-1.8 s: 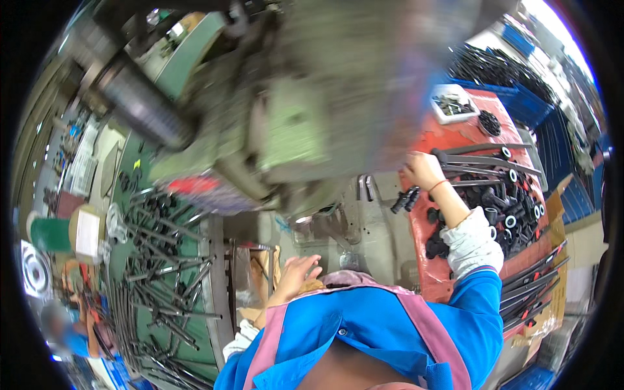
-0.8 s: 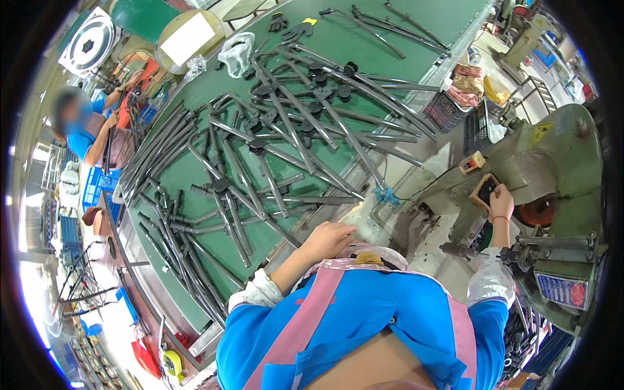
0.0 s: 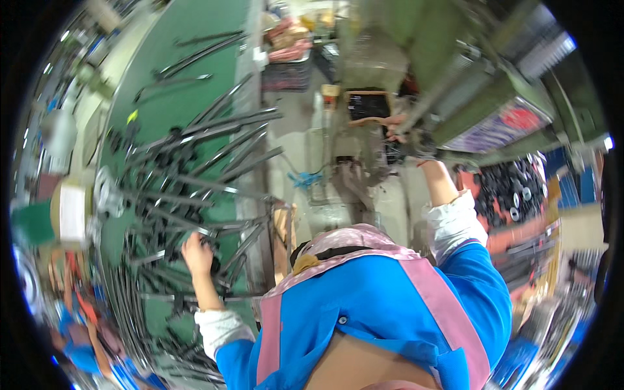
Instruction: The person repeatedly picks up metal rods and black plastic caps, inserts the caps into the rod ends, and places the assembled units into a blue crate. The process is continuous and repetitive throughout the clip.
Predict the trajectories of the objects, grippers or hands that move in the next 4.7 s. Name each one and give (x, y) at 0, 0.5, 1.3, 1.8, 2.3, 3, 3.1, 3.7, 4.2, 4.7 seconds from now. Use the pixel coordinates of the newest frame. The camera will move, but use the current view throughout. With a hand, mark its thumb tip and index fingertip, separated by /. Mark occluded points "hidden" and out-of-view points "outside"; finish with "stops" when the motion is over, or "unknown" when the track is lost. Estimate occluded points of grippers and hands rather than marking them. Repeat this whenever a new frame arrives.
bent metal tube with black disc bracket: hidden hidden hidden hidden (241, 207) (310, 209) (308, 211) (292, 221) (291, 187) (289, 180)
black plastic hinge cap with white ring: hidden hidden (524, 208) (514, 211) (518, 201) (473, 210) (466, 209) (452, 208) (429, 170) (411, 167)
left hand: (204, 249)/(200, 241) (192, 262)/(192, 254) (206, 265)/(205, 261) (216, 271)/(214, 266) (216, 234)/(220, 199) (338, 203)/(320, 203) (338, 207)/(318, 209) (328, 221)/(304, 223) (329, 184)/(308, 191) (328, 177)/(307, 189)
right hand: (386, 125)/(382, 120) (393, 162)/(390, 165) (386, 177)/(388, 167) (504, 210)/(508, 211) (501, 205)/(511, 209) (466, 209)/(463, 192) (450, 205)/(446, 188) (426, 199)/(412, 186) (407, 157)/(404, 148) (405, 159)/(399, 146)

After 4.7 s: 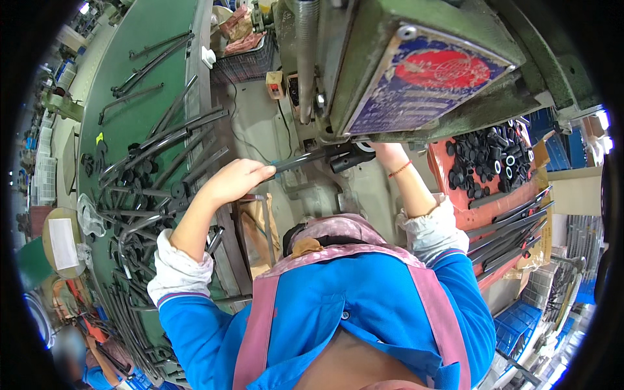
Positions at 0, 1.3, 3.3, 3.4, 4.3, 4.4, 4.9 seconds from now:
bent metal tube with black disc bracket: (234, 180) (230, 175) (237, 235) (238, 236) (230, 233) (226, 233) (167, 209)
black plastic hinge cap with white ring: (355, 152) (362, 150) (328, 209) (325, 212) (314, 241) (308, 242) (267, 255)
left hand: (273, 171)/(255, 185) (273, 176)/(269, 156) (286, 232)/(281, 215) (286, 233)/(282, 215) (217, 300)/(211, 291) (216, 313)/(212, 303) (188, 306)/(180, 298)
right hand: (365, 138)/(356, 125) (383, 133)/(377, 120) (348, 139)/(346, 134) (349, 139)/(346, 132) (340, 223)/(332, 208) (337, 223)/(329, 209) (310, 229)/(300, 210)

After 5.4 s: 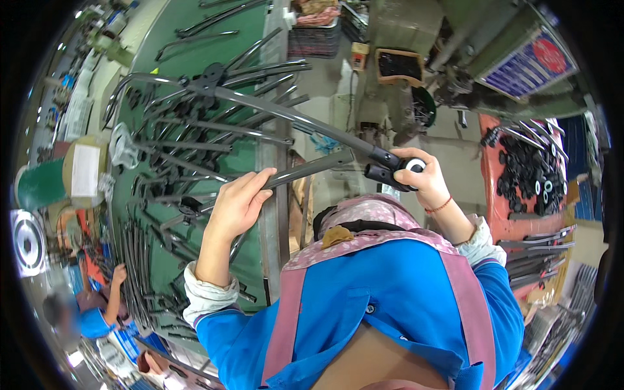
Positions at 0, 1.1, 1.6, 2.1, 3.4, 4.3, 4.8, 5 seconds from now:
bent metal tube with black disc bracket: (258, 103) (282, 106) (285, 135) (305, 103) (314, 75) (317, 88) (310, 96) (309, 93)
black plastic hinge cap with white ring: (401, 169) (426, 161) (416, 161) (438, 141) (447, 125) (432, 127) stops
bent metal tube with black disc bracket: (239, 191) (271, 165) (279, 172) (289, 139) (310, 107) (311, 114) (312, 120) (312, 121)
left hand: (268, 192)/(272, 171) (313, 172)/(305, 161) (336, 181)/(320, 172) (305, 128)/(323, 102) (338, 110)/(345, 105) (337, 120)/(341, 113) (366, 128)/(350, 130) (363, 128)/(354, 123)
right hand: (396, 175)/(391, 155) (419, 172)/(415, 147) (410, 174)/(406, 152) (433, 152)/(429, 132) (455, 110)/(449, 94) (441, 106)/(440, 93) (443, 107)/(442, 93) (441, 112)/(440, 97)

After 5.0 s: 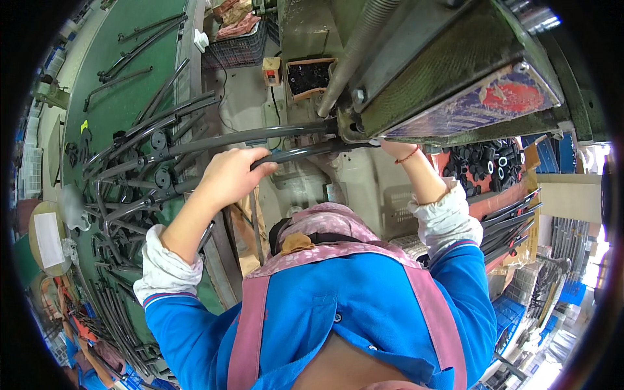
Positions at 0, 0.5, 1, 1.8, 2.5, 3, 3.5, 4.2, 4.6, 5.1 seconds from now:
bent metal tube with black disc bracket: (213, 142) (215, 146) (218, 147) (219, 141) (240, 119) (236, 109) (243, 116) (209, 129) (208, 142) (205, 140)
black plastic hinge cap with white ring: (357, 142) (360, 132) (362, 125) (364, 121) (377, 107) (377, 110) (364, 122) (364, 144) stops
bent metal tube with black disc bracket: (222, 172) (220, 179) (215, 189) (210, 191) (144, 282) (144, 282) hidden hidden hidden hidden
bent metal tube with small black bracket: hidden hidden hidden hidden (162, 316) (169, 309) (178, 267) (227, 205) (232, 195) (228, 193)
left hand: (274, 168)/(265, 162) (274, 169)/(264, 168) (283, 170)/(271, 166) (247, 185)/(229, 188) (182, 312)/(180, 308) (190, 314)/(180, 308) (190, 253)/(177, 242) (249, 199)/(260, 170) (261, 188)/(271, 160) (259, 186)/(267, 163)
right hand: (364, 122)/(361, 106) (351, 125)/(348, 106) (381, 114)/(378, 96) (389, 106)/(393, 86) (394, 94)/(385, 89) (393, 96)/(383, 92) (385, 114)/(381, 102) (391, 115)/(388, 97) stops

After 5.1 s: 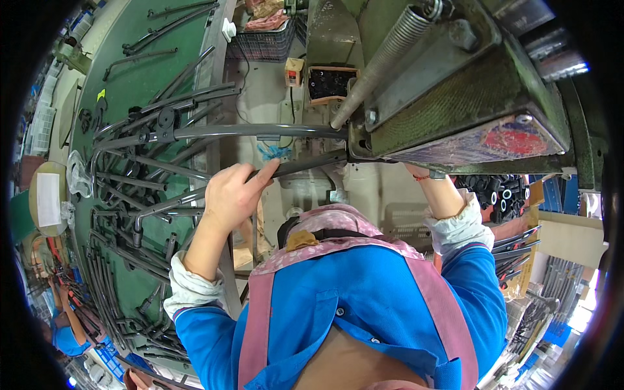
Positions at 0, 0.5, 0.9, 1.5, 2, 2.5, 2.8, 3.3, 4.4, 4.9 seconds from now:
bent metal tube with black disc bracket: (219, 130) (216, 125) (223, 137) (231, 152) (222, 142) (225, 144) (227, 144) (233, 141) (226, 138) (237, 199)
black plastic hinge cap with white ring: (371, 160) (370, 160) (382, 166) (382, 168) (371, 162) (361, 156) (356, 153) (378, 140) (371, 140) (382, 195)
bent metal tube with small black bracket: (234, 185) (237, 190) (242, 193) (251, 181) (244, 170) (248, 171) (248, 169) (233, 170) (228, 162) (243, 225)
left hand: (265, 183)/(276, 162) (267, 188)/(274, 168) (271, 193)/(278, 173) (284, 187)/(305, 166) (280, 170)/(298, 150) (281, 170)/(296, 150) (286, 170)/(298, 152) (248, 161)/(255, 135) (234, 160)/(242, 133) (242, 219)/(254, 193)
right hand: (402, 135)/(401, 118) (400, 138)/(399, 122) (396, 146)/(395, 129) (400, 145)/(399, 130) (408, 136)/(406, 125) (403, 125)/(399, 116) (393, 122)/(388, 115) (403, 117)/(393, 113) (395, 116)/(393, 113) (389, 128)/(388, 126)

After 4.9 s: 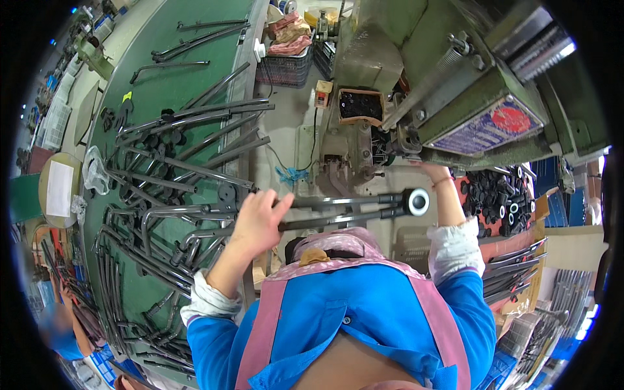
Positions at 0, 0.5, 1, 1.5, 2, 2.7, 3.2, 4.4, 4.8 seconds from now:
bent metal tube with black disc bracket: (273, 204) (287, 214) (301, 224) (301, 218) (296, 218) (300, 210) (299, 216) (393, 245) (390, 248)
black plastic hinge cap with white ring: (408, 203) (414, 208) (420, 214) (408, 235) (405, 231) (407, 225) (403, 235) (461, 256) (460, 253)
bent metal tube with small black bracket: (278, 227) (293, 236) (307, 244) (303, 237) (299, 238) (302, 231) (302, 237) (401, 260) (399, 261)
long slightly curved dark tube: (497, 239) (497, 239) (497, 239) (497, 239) (497, 239) (497, 239) hidden (505, 243) (532, 232)
right hand: (408, 148)/(408, 147) (355, 109)/(359, 109) (385, 126)/(386, 124) (386, 164)/(388, 159) (388, 162)/(389, 156) (385, 172)/(385, 164) (387, 156)/(389, 153) (477, 239)/(477, 237) (499, 222)/(504, 213)

